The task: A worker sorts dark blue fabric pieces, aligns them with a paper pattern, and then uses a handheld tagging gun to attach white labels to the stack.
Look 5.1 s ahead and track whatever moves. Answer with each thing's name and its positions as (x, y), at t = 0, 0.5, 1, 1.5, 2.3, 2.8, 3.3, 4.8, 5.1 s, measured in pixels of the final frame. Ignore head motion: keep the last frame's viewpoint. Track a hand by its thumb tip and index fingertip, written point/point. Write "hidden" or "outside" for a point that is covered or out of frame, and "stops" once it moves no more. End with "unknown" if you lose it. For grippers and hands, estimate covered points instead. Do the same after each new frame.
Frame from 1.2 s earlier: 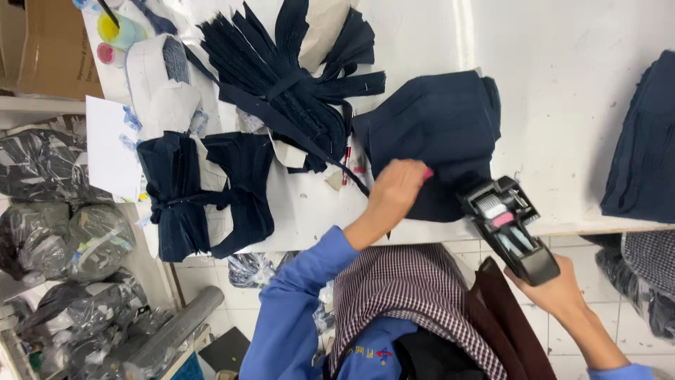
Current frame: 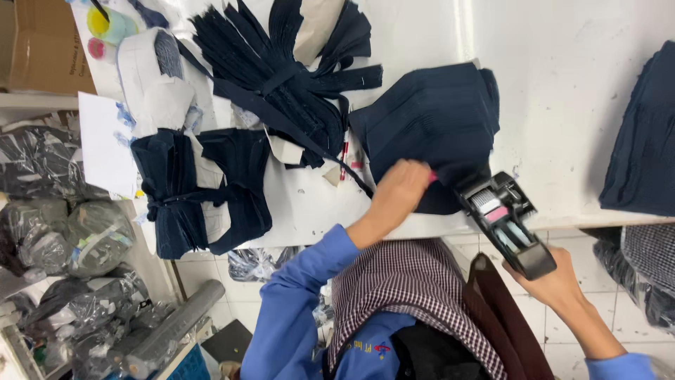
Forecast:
black handheld label gun: (505, 224) (503, 229) (497, 228) (505, 218) (510, 226) (496, 204) (495, 204) (496, 206) (507, 208)
stack of dark blue pocket-shaped fabric pieces: (428, 135) (428, 144) (428, 145) (430, 130) (428, 119) (429, 120) (425, 123) (426, 125) (426, 118)
left hand: (420, 189)/(424, 192) (428, 194)/(429, 198) (427, 196)/(430, 199) (428, 159)/(426, 163) (426, 166)/(425, 170) (429, 197)/(427, 182) (435, 191)/(430, 181) (424, 187)/(428, 195) (419, 149)/(419, 151)
right hand: (506, 271)/(528, 275) (506, 269)/(521, 262) (504, 268)/(520, 265) (502, 272)/(516, 266) (509, 275)/(527, 275) (498, 259)/(513, 254) (497, 255)/(513, 251) (501, 256)/(515, 251) (506, 261)/(525, 261)

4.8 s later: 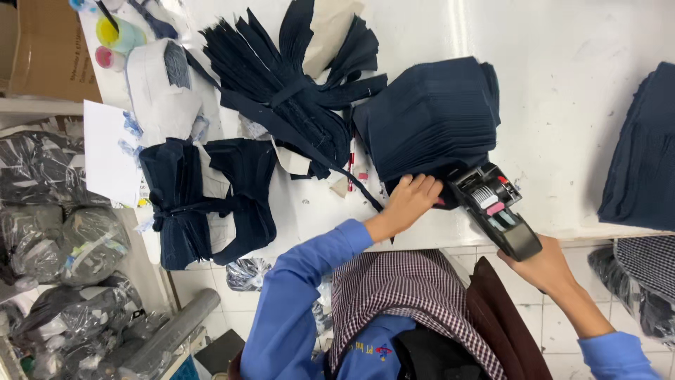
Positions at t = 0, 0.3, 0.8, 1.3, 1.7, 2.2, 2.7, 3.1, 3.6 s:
black handheld label gun: (497, 210) (507, 212) (497, 206) (506, 220) (502, 214) (514, 232) (544, 201) (567, 180) (567, 180)
stack of dark blue pocket-shaped fabric pieces: (429, 131) (431, 124) (433, 129) (427, 132) (430, 124) (430, 130) (430, 121) (435, 126) (429, 115)
left hand: (426, 191)/(431, 200) (425, 155)/(424, 156) (417, 182)/(432, 184) (438, 182)/(431, 189) (434, 202)/(445, 182) (438, 184)/(457, 168) (444, 180)/(448, 161) (436, 159)/(407, 90) (430, 128)/(408, 64)
right hand: (502, 260)/(515, 254) (507, 264)/(525, 264) (504, 258)/(519, 251) (512, 262)/(528, 257) (510, 264)/(527, 259) (519, 278)/(539, 278) (536, 252)/(548, 246) (526, 219)/(539, 204) (453, 83)/(465, 60)

